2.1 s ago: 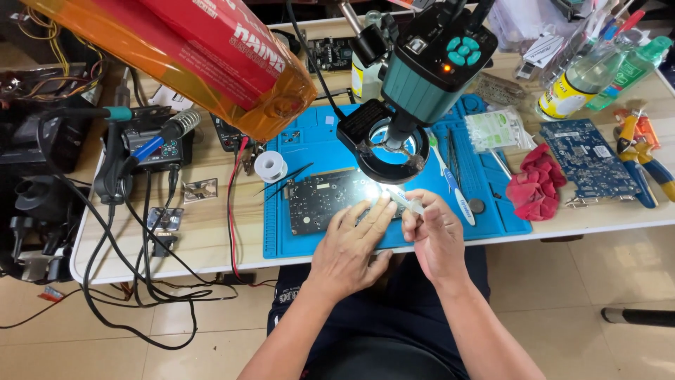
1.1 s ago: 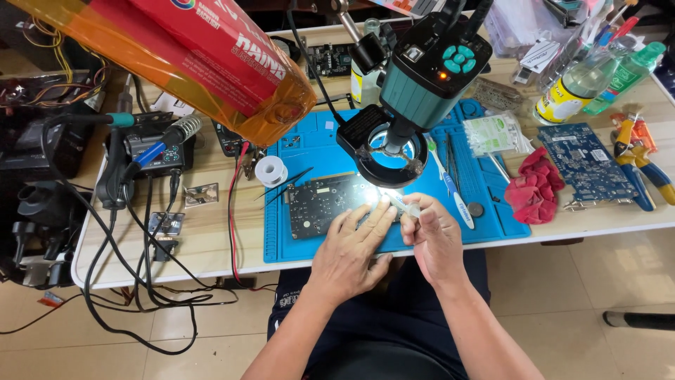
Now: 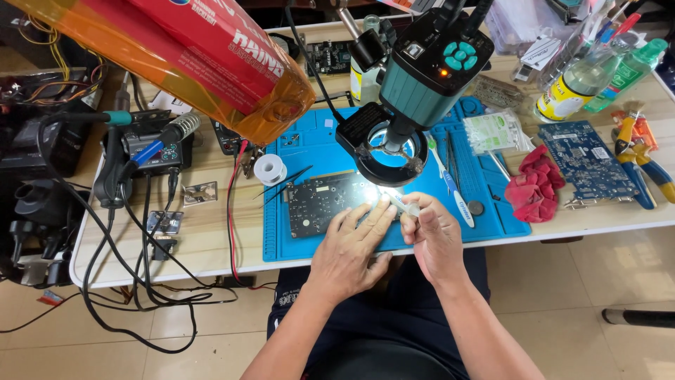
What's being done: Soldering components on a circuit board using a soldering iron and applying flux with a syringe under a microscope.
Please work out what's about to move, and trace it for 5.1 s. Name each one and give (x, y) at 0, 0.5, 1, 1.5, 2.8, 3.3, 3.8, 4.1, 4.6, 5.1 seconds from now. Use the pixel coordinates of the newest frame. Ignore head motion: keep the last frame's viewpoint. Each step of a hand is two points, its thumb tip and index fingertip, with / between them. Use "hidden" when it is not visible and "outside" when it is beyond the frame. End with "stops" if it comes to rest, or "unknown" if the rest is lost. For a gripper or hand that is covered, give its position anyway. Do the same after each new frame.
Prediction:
clear flux syringe: (407, 208) (407, 208) (408, 209) (408, 210) (407, 209) (414, 214) (455, 214) (520, 188) (480, 176) (482, 177)
left hand: (387, 253)/(396, 208) (387, 253)/(396, 208) (387, 253)/(396, 208) (387, 253)/(396, 209) (387, 253)/(395, 208) (388, 253)/(393, 212) (388, 255)/(390, 230) (390, 256)/(389, 234) (361, 278)/(364, 257) (195, 306)/(201, 295)
right hand: (426, 205)/(404, 196) (426, 207)/(404, 198) (426, 207)/(404, 199) (426, 209)/(403, 199) (424, 209)/(403, 198) (432, 216)/(409, 202) (470, 250)/(457, 234) (501, 220)/(498, 214) (481, 200)/(491, 185) (417, 300)/(415, 292)

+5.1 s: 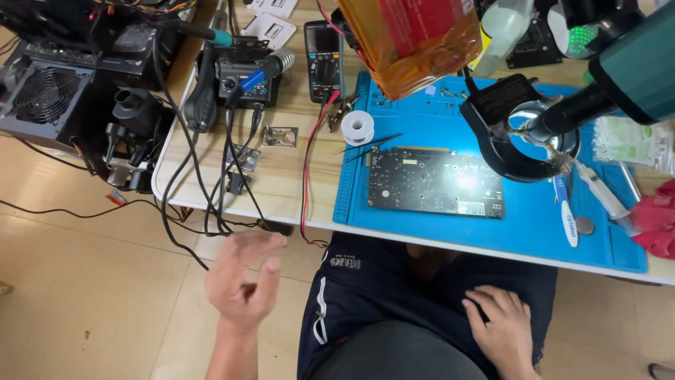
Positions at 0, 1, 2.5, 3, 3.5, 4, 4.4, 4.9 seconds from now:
blue-handled soldering iron: (251, 81) (248, 80) (534, 330) (521, 324) (492, 340) (480, 353) (478, 353) (507, 324)
small white solder wire spool: (358, 128) (358, 128) (358, 128) (365, 127) (339, 112) (385, 309) (415, 337) (382, 278)
left hand: (274, 257)/(279, 246) (249, 101)/(228, 76) (479, 327)/(472, 291) (376, 134)/(369, 104) (349, 115)/(341, 90) (407, 295)/(401, 309) (446, 335)/(446, 329) (409, 265)/(407, 272)
right hand: (468, 303)/(467, 294) (469, 263)/(474, 255) (516, 313)/(523, 304) (509, 320)/(513, 307) (479, 337)/(477, 320) (452, 348)/(464, 352) (467, 340)/(462, 344) (486, 326)/(500, 303)

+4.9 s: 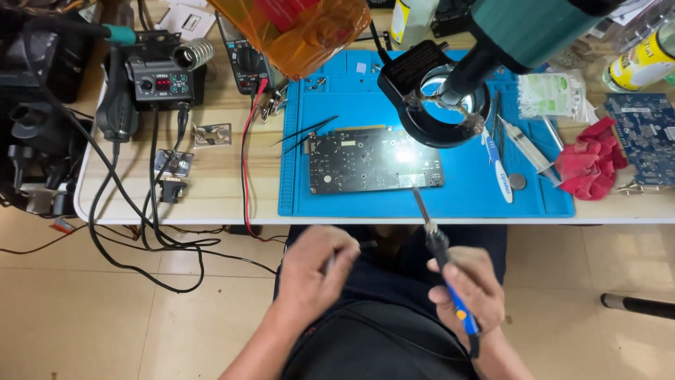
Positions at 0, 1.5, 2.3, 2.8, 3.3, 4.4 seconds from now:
blue-handled soldering iron: (452, 287) (444, 231) (444, 231) (470, 220) (483, 196) (478, 199)
small white solder wire spool: (328, 264) (331, 189) (330, 189) (340, 185) (371, 154) hidden
left hand: (352, 246)/(353, 253) (353, 166)/(355, 167) (353, 166)/(354, 167) (361, 163)/(363, 161) (388, 139)/(387, 142) (388, 140)/(384, 152)
right hand: (434, 293)/(443, 268) (424, 231)/(431, 221) (424, 231)/(432, 222) (459, 221)/(465, 203) (460, 177)/(471, 170) (453, 185)/(457, 176)

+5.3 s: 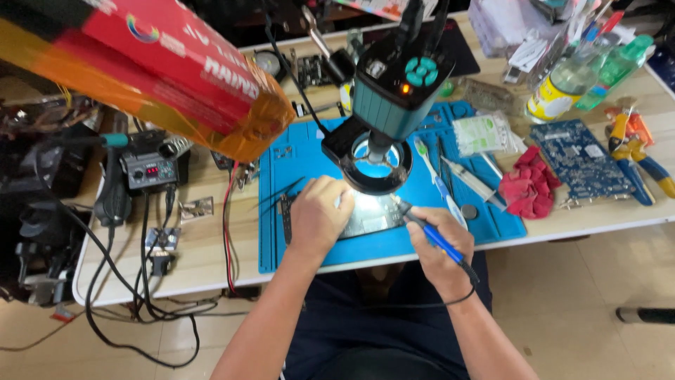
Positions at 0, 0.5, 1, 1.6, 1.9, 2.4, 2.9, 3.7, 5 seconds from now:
blue-handled soldering iron: (431, 231) (444, 251) (462, 254) (472, 252) (452, 268) (455, 259) (444, 226) (431, 230) (428, 228)
small white solder wire spool: (337, 202) (342, 257) (358, 271) (358, 276) (361, 278) (331, 222) (342, 203) hidden hidden
left hand: (344, 192)/(345, 196) (369, 243)/(370, 243) (382, 255)/(384, 254) (386, 261)/(386, 261) (389, 263)/(387, 264) (346, 203)/(345, 208) (348, 191)/(348, 197) stops
right hand: (411, 221)/(414, 211) (409, 252)/(431, 225) (427, 240)/(452, 235) (447, 240)/(465, 236) (421, 249)/(443, 246) (443, 260)/(444, 225) (425, 212)/(430, 206) (411, 217)/(415, 211) (409, 216)/(413, 209)

